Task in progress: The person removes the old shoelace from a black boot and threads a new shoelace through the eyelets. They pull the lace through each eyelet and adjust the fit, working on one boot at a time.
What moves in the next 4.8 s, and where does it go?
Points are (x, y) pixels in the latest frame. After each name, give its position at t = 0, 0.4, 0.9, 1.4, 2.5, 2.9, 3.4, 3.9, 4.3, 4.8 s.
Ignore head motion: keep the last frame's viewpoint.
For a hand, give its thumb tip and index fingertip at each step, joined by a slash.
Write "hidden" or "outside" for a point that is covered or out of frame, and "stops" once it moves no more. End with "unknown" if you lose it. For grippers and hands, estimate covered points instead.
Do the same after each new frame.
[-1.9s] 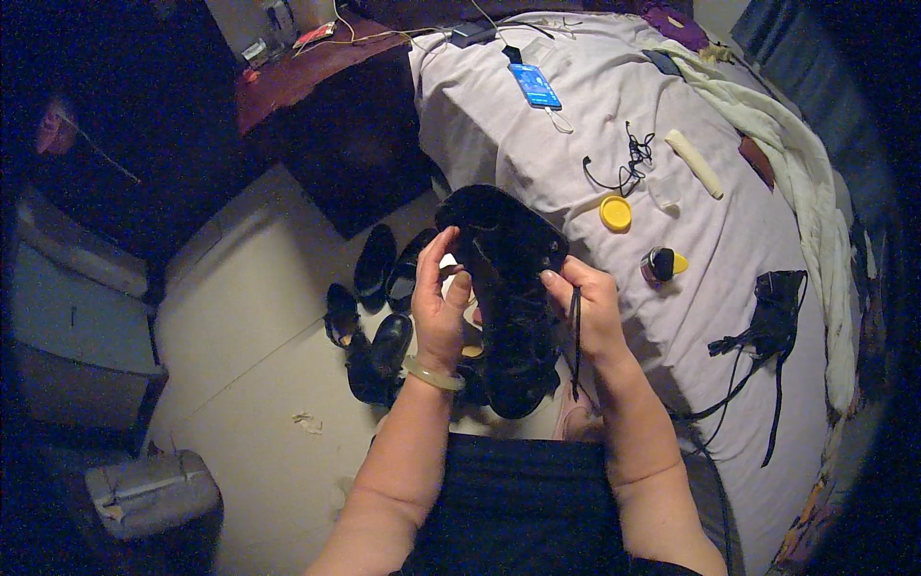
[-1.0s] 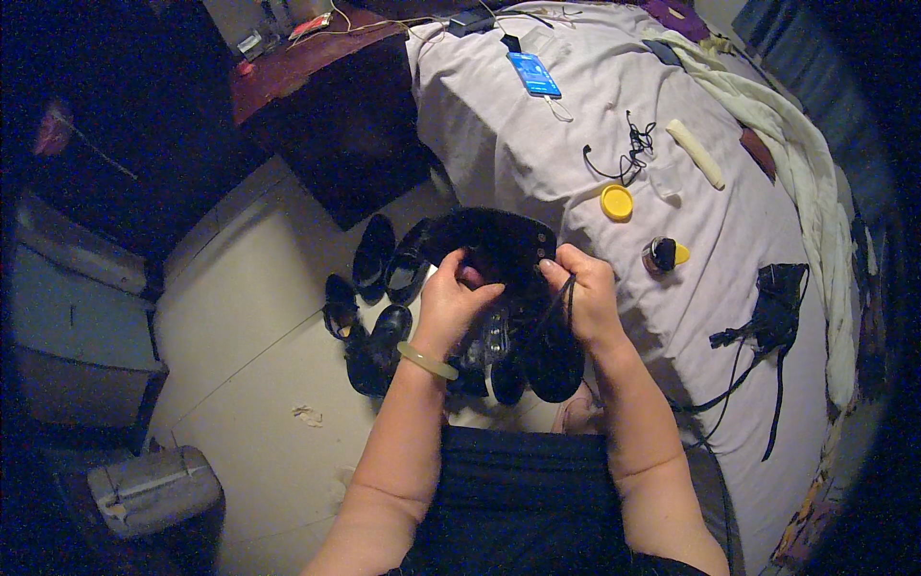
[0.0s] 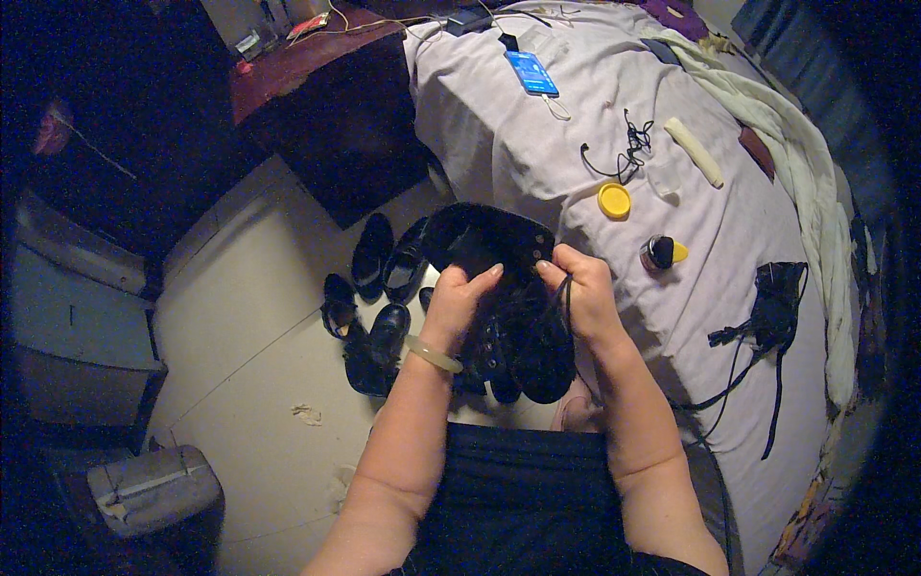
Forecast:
black leather lace-up boot: (518, 295) (521, 298) (524, 310) (520, 314) (507, 306) (496, 286) (493, 296) (508, 321) (508, 327) (506, 329)
black shoelace: (563, 300) (564, 294) (564, 290) (589, 274) (621, 308) (533, 392) (494, 375) (511, 318) (517, 304) (514, 303)
left hand: (504, 271)/(507, 261) (505, 276)/(503, 257) (479, 251)/(499, 260) (466, 250)/(495, 264) (444, 246)/(473, 253) (424, 245)/(458, 240) (418, 247)/(466, 248) (429, 246)/(481, 250) (437, 246)/(489, 256) (437, 248)/(485, 255)
right hand: (538, 267)/(555, 279) (542, 262)/(557, 276) (541, 258)/(553, 273) (557, 249)/(554, 259) (673, 306)/(630, 292) (525, 425)/(523, 396) (528, 391)/(489, 385) (536, 272)/(538, 263) (523, 282)/(522, 268) (522, 280)/(523, 267)

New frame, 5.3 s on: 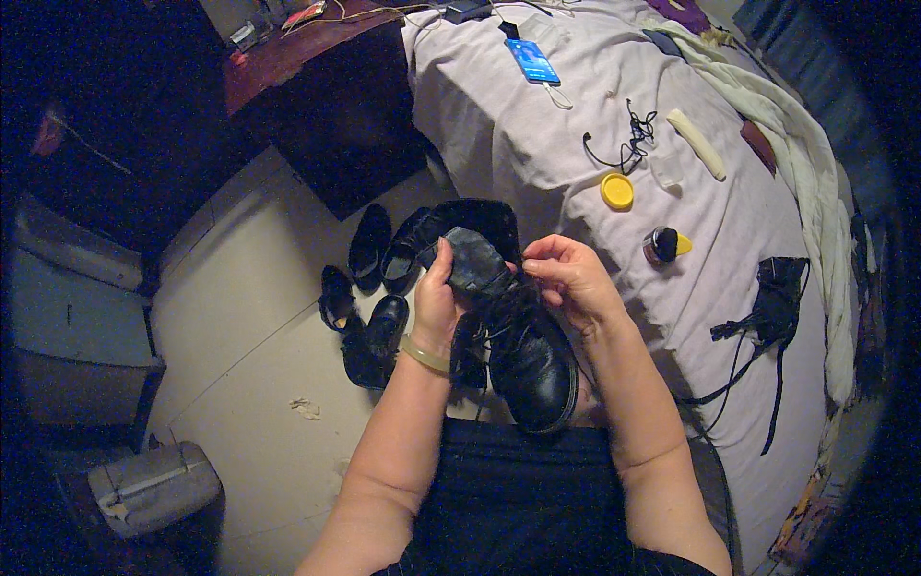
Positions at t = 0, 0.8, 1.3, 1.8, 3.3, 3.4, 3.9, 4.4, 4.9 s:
black shoelace: (517, 291) (517, 292) (514, 281) (559, 256) (542, 259) (543, 259) (513, 296) stops
right hand: (525, 263)/(527, 254) (528, 261)/(527, 250) (530, 265)/(527, 258) (649, 220)/(618, 227) (568, 263)/(565, 257) (564, 266)/(564, 258) (523, 290)/(521, 278) (514, 289)/(516, 278) (518, 292)/(513, 280)

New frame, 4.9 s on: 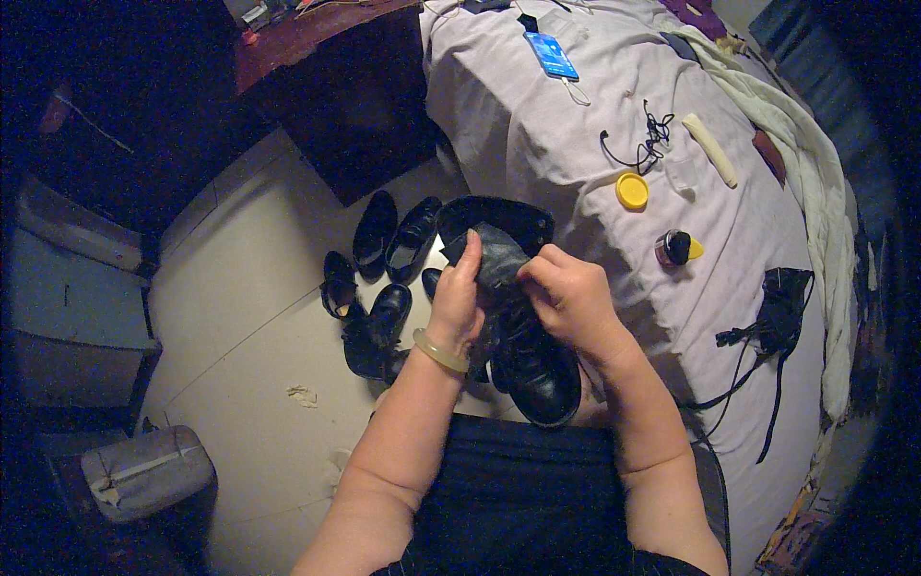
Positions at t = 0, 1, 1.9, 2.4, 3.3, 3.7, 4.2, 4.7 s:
black leather lace-up boot: (521, 320) (507, 303) (516, 291) (518, 294) (520, 303) (521, 307) (514, 302) (512, 306)
black shoelace: (522, 295) (511, 293) (521, 270) (521, 271) (517, 283) stops
left hand: (466, 230)/(500, 245) (473, 235)/(506, 270) (510, 259)/(508, 243) (509, 258)/(508, 240) (501, 253)/(488, 238) (501, 255)/(495, 248) (500, 248)/(496, 234) (497, 250)/(494, 236)
right hand: (532, 288)/(528, 275) (514, 298)/(521, 286) (529, 273)/(528, 264) (528, 276)/(523, 267) (520, 284)/(517, 279) (520, 286)/(518, 276) (516, 273)/(517, 248) (516, 274)/(515, 250)

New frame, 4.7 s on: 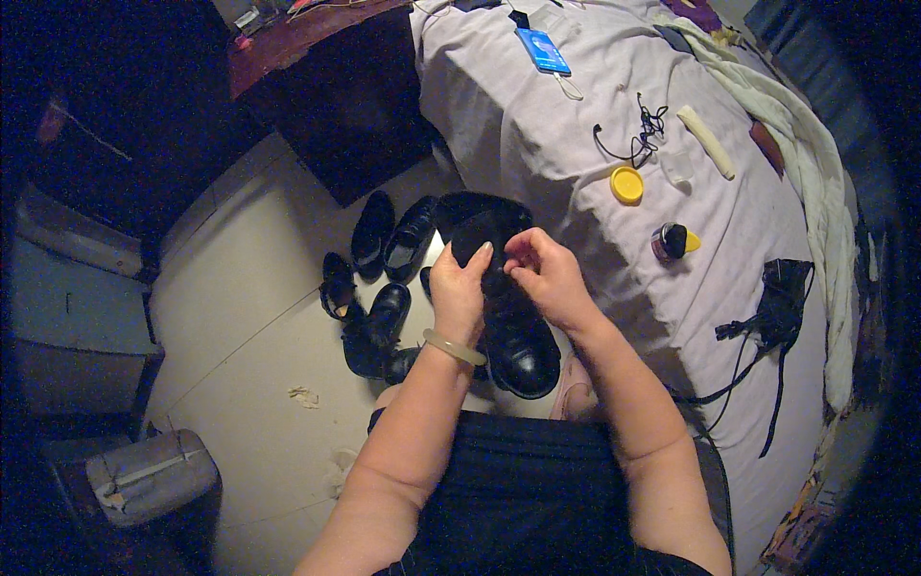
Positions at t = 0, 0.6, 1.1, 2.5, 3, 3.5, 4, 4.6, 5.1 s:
black shoelace: (508, 276) (496, 272) (501, 280) (520, 277) (482, 282) (480, 284) (502, 289) (508, 280) (495, 291)
left hand: (491, 246)/(487, 233) (483, 244)/(481, 233) (486, 246)/(483, 237) (492, 244)/(493, 237) (493, 250)/(492, 239) (481, 250)/(496, 242) (505, 253)/(504, 242) (506, 256)/(504, 246) (494, 248)/(494, 247)
right hand: (510, 271)/(509, 247) (500, 279)/(504, 253) (504, 279)/(503, 263) (534, 266)/(535, 250) (500, 290)/(500, 266) (485, 286)/(486, 277) (502, 273)/(513, 267) (510, 266)/(514, 267) (505, 280)/(509, 279)

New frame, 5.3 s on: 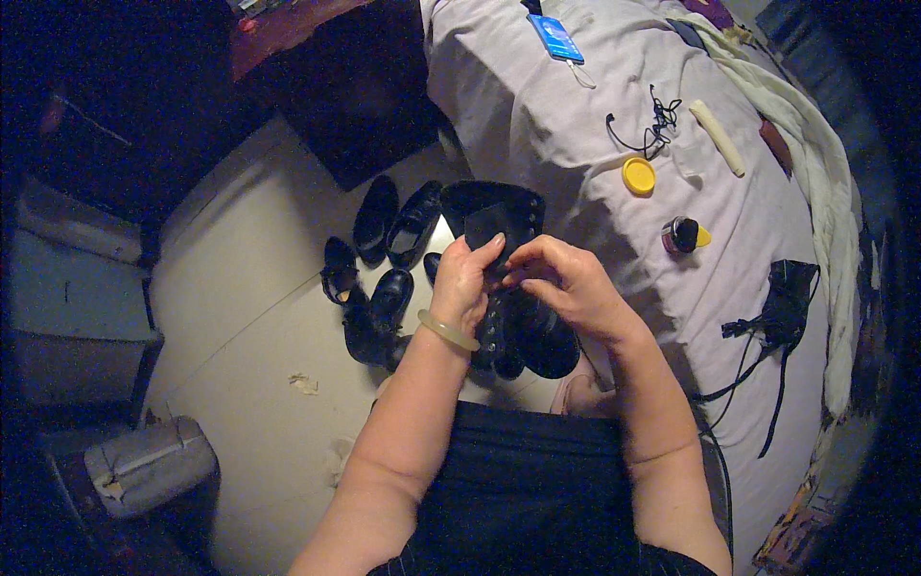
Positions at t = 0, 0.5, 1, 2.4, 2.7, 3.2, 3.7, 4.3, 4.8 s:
black leather lace-up boot: (521, 297) (509, 262) (511, 293) (522, 319) (517, 321) (517, 321) (516, 319) (519, 304) (521, 301)
black shoelace: (507, 282) (494, 292) (506, 284) (553, 302) (552, 304) (551, 304) (550, 304) (536, 284) (525, 275)
left hand: (501, 233)/(505, 231) (493, 234)/(499, 227) (494, 232)/(505, 228) (513, 238)/(532, 238) (519, 239)/(534, 236) (519, 239)/(533, 236) (519, 240)/(532, 237) (515, 238)/(514, 239) (521, 241)/(514, 247)
right hand: (522, 278)/(521, 266) (512, 305)/(501, 292) (515, 288)/(514, 278) (545, 264)/(540, 257) (542, 266)/(539, 261) (540, 267)/(532, 255) (542, 269)/(529, 253) (542, 264)/(540, 207) (527, 265)/(529, 251)

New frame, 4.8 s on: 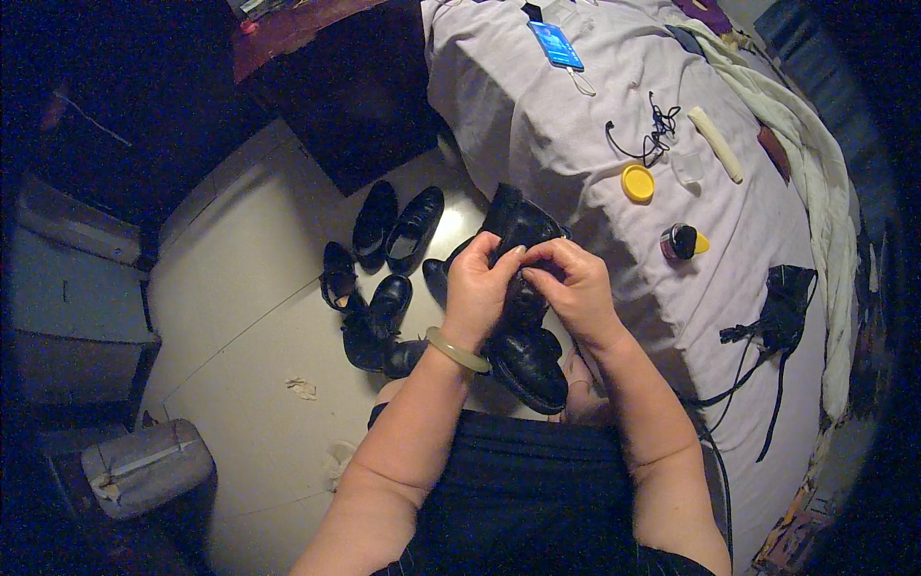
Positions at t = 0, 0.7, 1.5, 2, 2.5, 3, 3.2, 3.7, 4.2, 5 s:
black leather lace-up boot: (521, 308) (524, 309) (525, 310) (525, 310) (525, 312) (526, 313) (524, 307) (529, 303) (522, 297) (493, 252)
black shoelace: (525, 282) (527, 280) (530, 278) (534, 281) (533, 279) (532, 281) (574, 267) (636, 252) (545, 289) (495, 292)
left hand: (522, 248)/(515, 255) (524, 249)/(519, 255) (525, 253)/(520, 253) (527, 256)/(519, 259) (527, 258)/(517, 261) (530, 259)/(521, 260) (525, 260)/(517, 260) (521, 256)/(520, 259) (504, 247)/(511, 245) (488, 236)/(494, 240)
right hand: (528, 273)/(530, 258) (527, 267)/(536, 258) (546, 272)/(544, 264) (539, 269)/(545, 265) (542, 280)/(542, 271) (544, 276)/(545, 268) (600, 255)/(623, 253) (699, 224)/(711, 230) (614, 249)/(611, 234) (504, 293)/(509, 287)

